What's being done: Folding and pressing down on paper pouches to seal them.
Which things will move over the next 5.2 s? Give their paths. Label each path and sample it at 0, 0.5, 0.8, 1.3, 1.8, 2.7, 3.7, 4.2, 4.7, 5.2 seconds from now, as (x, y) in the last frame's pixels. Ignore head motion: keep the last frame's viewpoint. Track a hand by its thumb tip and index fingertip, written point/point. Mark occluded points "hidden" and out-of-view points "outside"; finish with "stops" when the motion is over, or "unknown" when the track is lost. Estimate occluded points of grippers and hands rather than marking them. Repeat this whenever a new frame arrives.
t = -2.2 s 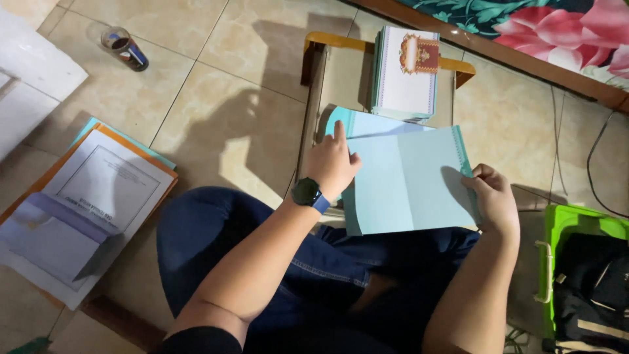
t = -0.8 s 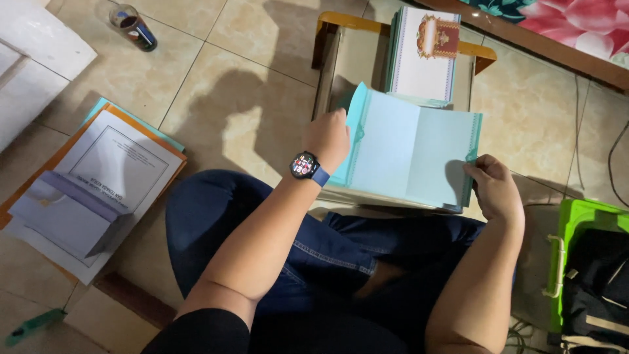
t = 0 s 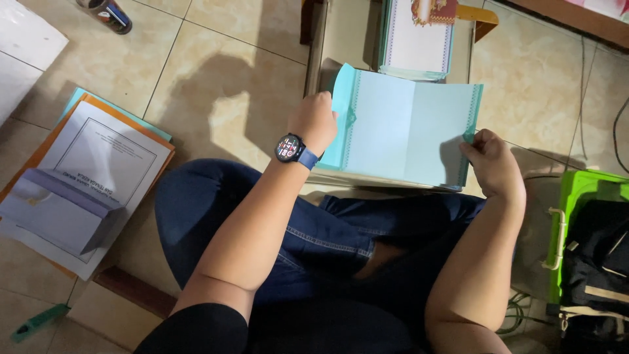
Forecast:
light blue folded paper pouch with teal edges: (409, 128) (409, 128) (408, 129) (406, 129) (405, 131) (402, 130) (402, 131) (399, 126) (389, 125) (390, 128)
left hand: (331, 113)/(326, 111) (332, 113)/(327, 112) (331, 114)/(326, 112) (329, 112)/(318, 81) (354, 119)/(359, 97) (368, 126)/(364, 93) (380, 127)/(365, 94) (388, 132)/(374, 95) (382, 133)/(374, 99) (376, 130)/(364, 95)
right hand: (465, 147)/(466, 149) (465, 148)/(463, 147) (464, 148)/(463, 148) (464, 148)/(464, 149) (459, 147)/(464, 150) (457, 145)/(459, 146) (458, 146)/(459, 147) (434, 144)/(454, 121) (395, 113)/(401, 83) (388, 136)/(401, 108)

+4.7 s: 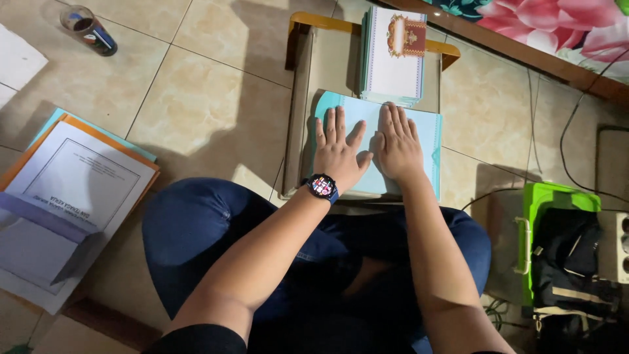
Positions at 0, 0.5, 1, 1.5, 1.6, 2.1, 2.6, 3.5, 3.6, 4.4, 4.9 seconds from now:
light blue folded paper pouch with teal edges: (376, 146) (377, 148) (378, 146) (381, 149) (380, 149) (379, 146) (417, 145) hidden hidden hidden hidden
light blue folded paper pouch with teal edges: (396, 53) (396, 53) (396, 53) (396, 53) (396, 53) (402, 46) (390, 112) (418, 139) (422, 141) (397, 146) (396, 146)
left hand: (371, 153)/(362, 121) (367, 150)/(354, 117) (367, 149)/(354, 115) (364, 144)/(354, 112) (366, 144)/(355, 112) (368, 144)/(359, 112) (394, 126)/(389, 132) (379, 122)/(372, 121) (365, 115)/(352, 133) (332, 132)/(317, 129) (335, 133)/(320, 126)
right hand: (382, 134)/(385, 108) (376, 155)/(386, 130) (371, 151)/(384, 125) (429, 93)/(438, 89) (404, 82)/(440, 72) (404, 85)/(427, 63) (381, 174)/(385, 167) (451, 157)/(457, 152) (458, 159)/(465, 157) (434, 164)/(437, 164) (437, 160)/(439, 160)

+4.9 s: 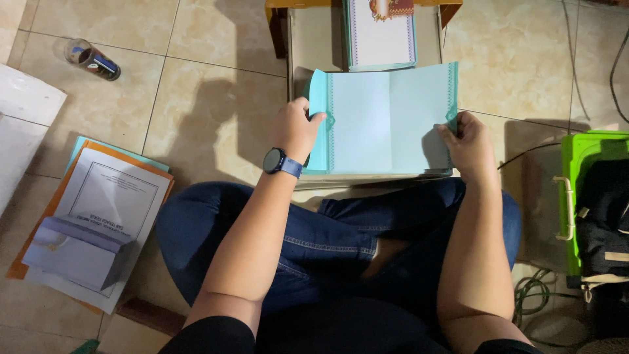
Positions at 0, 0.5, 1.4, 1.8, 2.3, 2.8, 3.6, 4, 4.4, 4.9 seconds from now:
light blue folded paper pouch with teal edges: (387, 120) (387, 121) (382, 124) (365, 125) (360, 124) (361, 124) (370, 124) (371, 127) (374, 123) (371, 128)
left hand: (324, 118)/(309, 113) (321, 114)/(302, 97) (359, 121)/(340, 94) (347, 124)/(337, 95) (351, 126)/(333, 93) (351, 127)/(332, 94) (348, 123)/(329, 90) (348, 127)/(330, 93) (352, 124)/(334, 90) (341, 110)/(330, 80)
right hand: (440, 127)/(443, 126) (437, 130)/(444, 129) (438, 131)/(459, 109) (378, 134)/(374, 104) (363, 134)/(373, 103) (356, 118)/(369, 90) (354, 132)/(364, 104) (359, 124)/(367, 100) (361, 133)/(372, 103) (370, 126)/(382, 96)

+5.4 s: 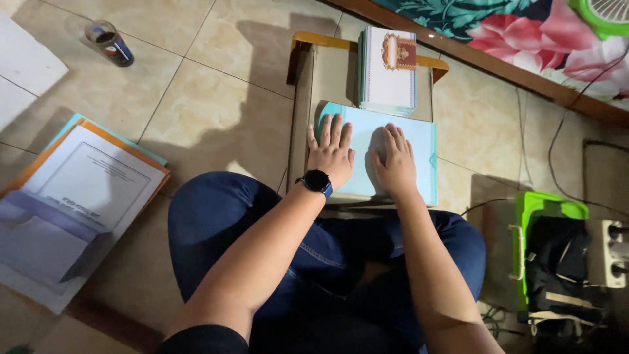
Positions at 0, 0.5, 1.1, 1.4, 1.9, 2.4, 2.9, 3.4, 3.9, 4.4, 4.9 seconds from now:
light blue folded paper pouch with teal edges: (390, 68) (396, 67) (402, 69) (386, 126) (395, 131) (404, 145) (393, 154) (391, 153) (391, 154) (391, 154) (382, 156)
left hand: (352, 149)/(349, 124) (360, 160)/(354, 129) (376, 139)/(366, 133) (354, 140)/(356, 124) (370, 113)/(362, 105) (358, 132)/(342, 139) (335, 147)/(325, 115) (335, 147)/(333, 111) (352, 152)/(340, 132) (356, 159)/(349, 135) (354, 156)/(346, 140)
right hand: (373, 153)/(384, 128) (383, 94)/(431, 82) (409, 116)/(410, 121) (344, 187)/(361, 165) (420, 154)/(434, 145) (444, 169)/(452, 155) (436, 173)/(442, 161) (430, 172)/(437, 162) (432, 174)/(438, 162) (430, 176)/(443, 163) (406, 174)/(405, 161)

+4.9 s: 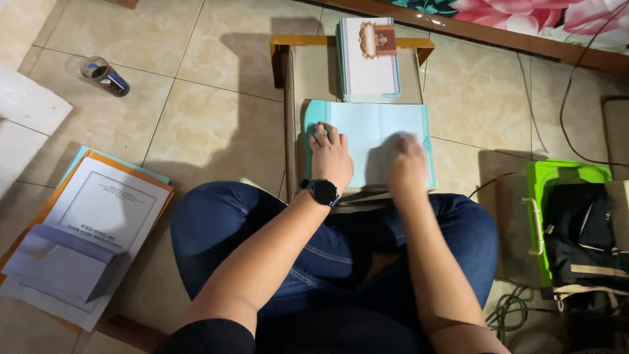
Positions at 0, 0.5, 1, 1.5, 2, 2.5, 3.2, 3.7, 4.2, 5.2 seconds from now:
stack of opened light blue paper pouches: hidden hidden (372, 147) (372, 145) (374, 142) (400, 143) (392, 140) (374, 148) (374, 148) (360, 149)
left hand: (343, 150)/(332, 134) (354, 150)/(335, 124) (336, 137)/(318, 113) (332, 129)/(300, 98) (340, 119)/(309, 106) (341, 130)/(333, 112) (342, 133)/(330, 126) (331, 141)/(306, 129) (349, 141)/(335, 116) (344, 147)/(333, 118)
right hand: (398, 160)/(396, 146) (360, 140)/(375, 113) (387, 159)/(424, 124) (387, 158)/(422, 125) (404, 145)/(447, 122) (444, 153)/(453, 146) (436, 151)/(442, 140) (415, 149)/(422, 135) (408, 149)/(424, 141) (359, 156)/(366, 131)

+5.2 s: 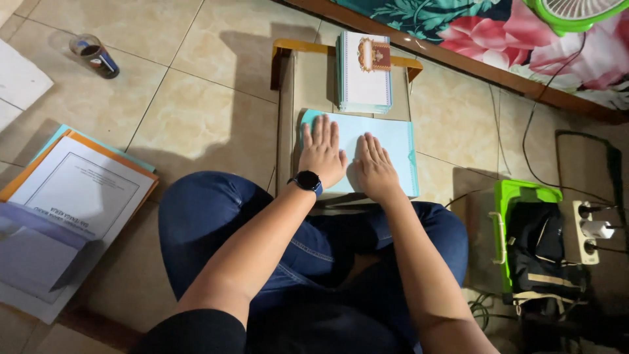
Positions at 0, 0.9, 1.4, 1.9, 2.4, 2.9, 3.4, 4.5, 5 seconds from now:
light blue folded paper pouch with teal edges: (367, 69) (367, 69) (375, 69) (368, 118) (375, 133) (377, 153) (373, 155) stops
left hand: (344, 150)/(335, 123) (338, 143)/(329, 118) (342, 141)/(331, 117) (339, 117)/(334, 107) (366, 127)/(327, 95) (324, 142)/(311, 142) (320, 144)/(310, 145) (330, 144)/(327, 130) (357, 152)/(342, 127)
right hand: (357, 160)/(364, 138) (382, 98)/(413, 93) (369, 102)/(401, 86) (345, 165)/(347, 164) (409, 152)/(416, 142) (422, 160)/(427, 155) (417, 161)/(424, 155) (416, 164)/(423, 157) (403, 171)/(402, 155)

